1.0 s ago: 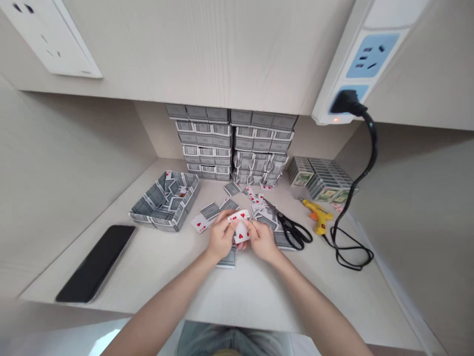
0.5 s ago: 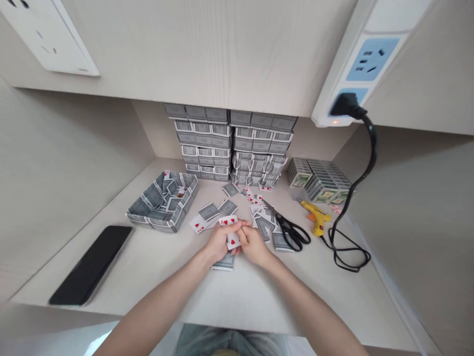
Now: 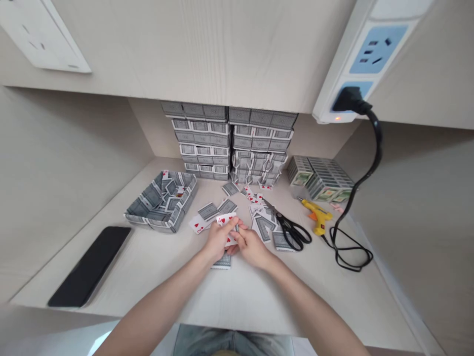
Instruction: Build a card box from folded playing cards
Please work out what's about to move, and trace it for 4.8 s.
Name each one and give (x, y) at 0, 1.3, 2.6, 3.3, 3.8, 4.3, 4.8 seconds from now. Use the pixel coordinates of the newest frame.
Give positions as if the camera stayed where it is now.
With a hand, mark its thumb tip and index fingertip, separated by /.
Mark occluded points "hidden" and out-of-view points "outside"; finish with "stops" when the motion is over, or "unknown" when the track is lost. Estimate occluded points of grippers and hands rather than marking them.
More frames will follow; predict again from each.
folded hearts playing card: (230, 234) (238, 226) (238, 231) (238, 236) (238, 234) stops
folded hearts playing card: (225, 220) (244, 225) (245, 229) (244, 234) (243, 234) (241, 229) (240, 232)
left hand: (239, 218)/(241, 223) (236, 221)/(238, 219) (231, 220)/(236, 220) (230, 224)/(236, 225) (234, 220)/(238, 223) stops
right hand: (231, 232)/(232, 240) (242, 221)/(244, 232) (245, 221)/(244, 221) (247, 216)/(243, 228) (244, 221)/(246, 232) (242, 222)/(237, 221) (241, 221)/(236, 221)

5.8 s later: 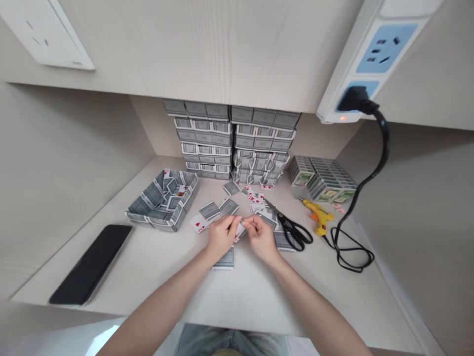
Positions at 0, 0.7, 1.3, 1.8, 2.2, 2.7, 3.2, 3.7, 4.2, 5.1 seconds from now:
folded hearts playing card: (239, 229) (240, 217) (237, 216) (237, 219) (237, 222) (236, 224) (236, 226) (235, 228) stops
folded hearts playing card: (241, 231) (246, 216) (243, 216) (242, 222) (241, 226) (240, 226) (241, 228) (240, 232) (240, 230) (238, 234)
left hand: (239, 220)/(240, 226) (239, 217)/(233, 221) (227, 208)/(232, 213) (230, 214)/(231, 214) (229, 215)/(230, 218) (228, 216)/(230, 221) (229, 218)/(233, 216) (229, 219)/(233, 219) (228, 219)/(232, 219) (234, 215)/(240, 219)
right hand: (244, 222)/(245, 225) (250, 215)/(252, 218) (246, 219)/(247, 222) (244, 221)/(243, 216) (243, 220)/(243, 220) (242, 220)/(241, 219) (243, 222)/(240, 218) (242, 223)/(241, 222) (248, 215)/(236, 224) (241, 222)/(234, 228)

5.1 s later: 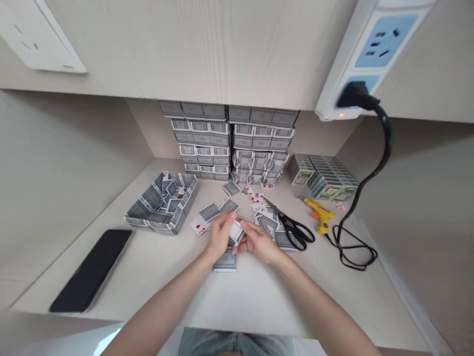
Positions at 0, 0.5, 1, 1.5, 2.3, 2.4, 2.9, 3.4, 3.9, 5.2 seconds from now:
folded hearts playing card: (236, 232) (238, 235) (239, 237) (239, 237) (240, 234) (239, 235) (240, 231) (244, 223) (241, 221) (239, 227)
folded hearts playing card: (239, 235) (240, 237) (241, 239) (240, 239) (240, 236) (240, 237) (241, 233) (246, 224) (243, 222) (241, 227)
left hand: (234, 216)/(240, 220) (240, 221)/(242, 224) (238, 221)/(243, 223) (238, 223)/(243, 226) (237, 220)/(237, 234) (237, 221)/(236, 234) (238, 217)/(236, 231) (239, 218)/(236, 227) (235, 215)/(236, 217) (237, 220)/(245, 215)
right hand: (242, 224)/(235, 230) (242, 223)/(230, 225) (241, 225)/(232, 231) (240, 228)/(238, 242) (243, 226)/(245, 243) (242, 227)/(247, 243) (243, 224)/(245, 240) (252, 213)/(253, 227) (246, 219)/(248, 228) (244, 227)/(244, 220)

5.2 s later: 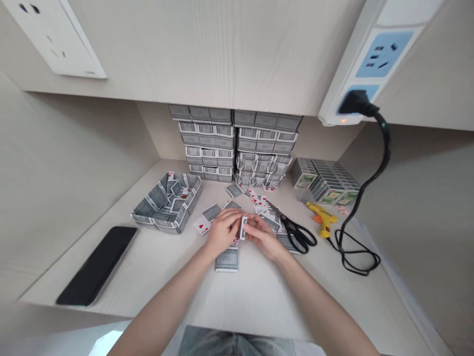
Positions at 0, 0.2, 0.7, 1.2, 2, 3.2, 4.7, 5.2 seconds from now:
folded hearts playing card: (241, 227) (243, 226) (237, 208) (243, 220) (243, 222) (242, 223) (248, 226) (251, 220)
folded hearts playing card: (244, 227) (245, 227) (250, 218) (250, 221) (248, 223) (248, 223) (251, 226) (253, 220)
left hand: (240, 221)/(248, 216) (239, 219)/(245, 217) (233, 213)/(229, 210) (247, 232)/(244, 228) (240, 237)/(242, 232) (240, 236)/(243, 215) (249, 238)/(251, 215) (245, 221)/(245, 214)
right hand: (246, 228)/(247, 221) (248, 225)/(249, 218) (257, 216)/(254, 212) (251, 223)/(251, 208) (250, 222)/(246, 212) (249, 223)/(246, 214) (249, 225)/(247, 214) (244, 232)/(250, 212)

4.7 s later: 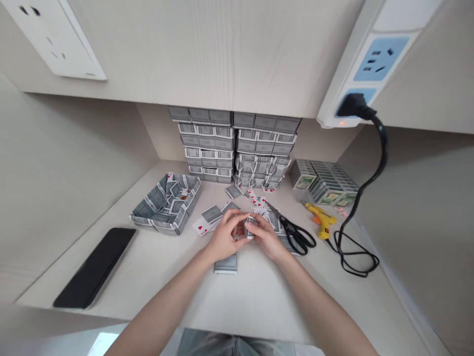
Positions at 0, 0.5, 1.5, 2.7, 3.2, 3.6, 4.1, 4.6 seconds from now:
folded hearts playing card: (247, 226) (250, 221) (241, 220) (239, 224) (244, 228) (242, 232) (226, 209) (224, 210)
folded hearts playing card: (250, 226) (252, 221) (245, 220) (243, 223) (245, 229) (243, 233) (255, 219) (253, 227)
left hand: (248, 239)/(250, 216) (244, 222)/(244, 215) (235, 229)/(243, 210) (239, 233)/(243, 213) (239, 218)/(238, 226) (240, 217)/(235, 231) (225, 207)/(225, 208) (229, 214)/(229, 206)
right hand: (248, 226)/(246, 215) (243, 233)/(249, 213) (248, 223)/(247, 219) (245, 229)/(246, 225) (240, 233)/(244, 226) (238, 234)/(239, 231) (250, 222)/(252, 215) (247, 232)/(249, 216)

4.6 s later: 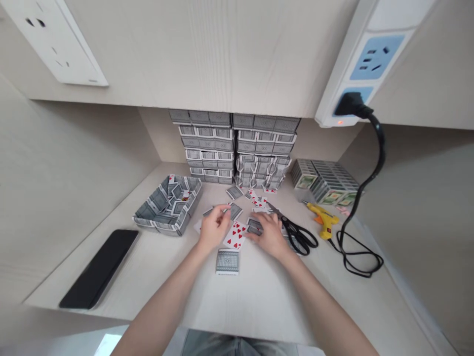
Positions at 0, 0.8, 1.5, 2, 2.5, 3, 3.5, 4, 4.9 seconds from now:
folded hearts playing card: (225, 211) (245, 235) stops
flat four of hearts card: (199, 226) hidden hidden (216, 227) (216, 223) (222, 224) (232, 211) (244, 223) (238, 220)
flat nine of hearts card: (236, 235) (236, 233) (241, 241) (239, 247) (245, 242) (253, 224) (252, 219) (255, 233) (261, 205)
left hand: (230, 215)/(230, 207) (207, 216)/(213, 200) (215, 230)/(218, 206) (211, 211)/(213, 212) (220, 215)/(216, 222) (228, 235)/(231, 234) (222, 223)/(223, 225) (242, 235)/(245, 234) (235, 218)/(232, 216)
right hand: (249, 233)/(251, 217) (237, 246)/(241, 220) (242, 247)/(241, 229) (238, 260)/(234, 236) (240, 247)/(246, 239) (250, 227)/(260, 230) (253, 221)/(251, 216) (250, 228)/(246, 217) (268, 212)/(264, 214)

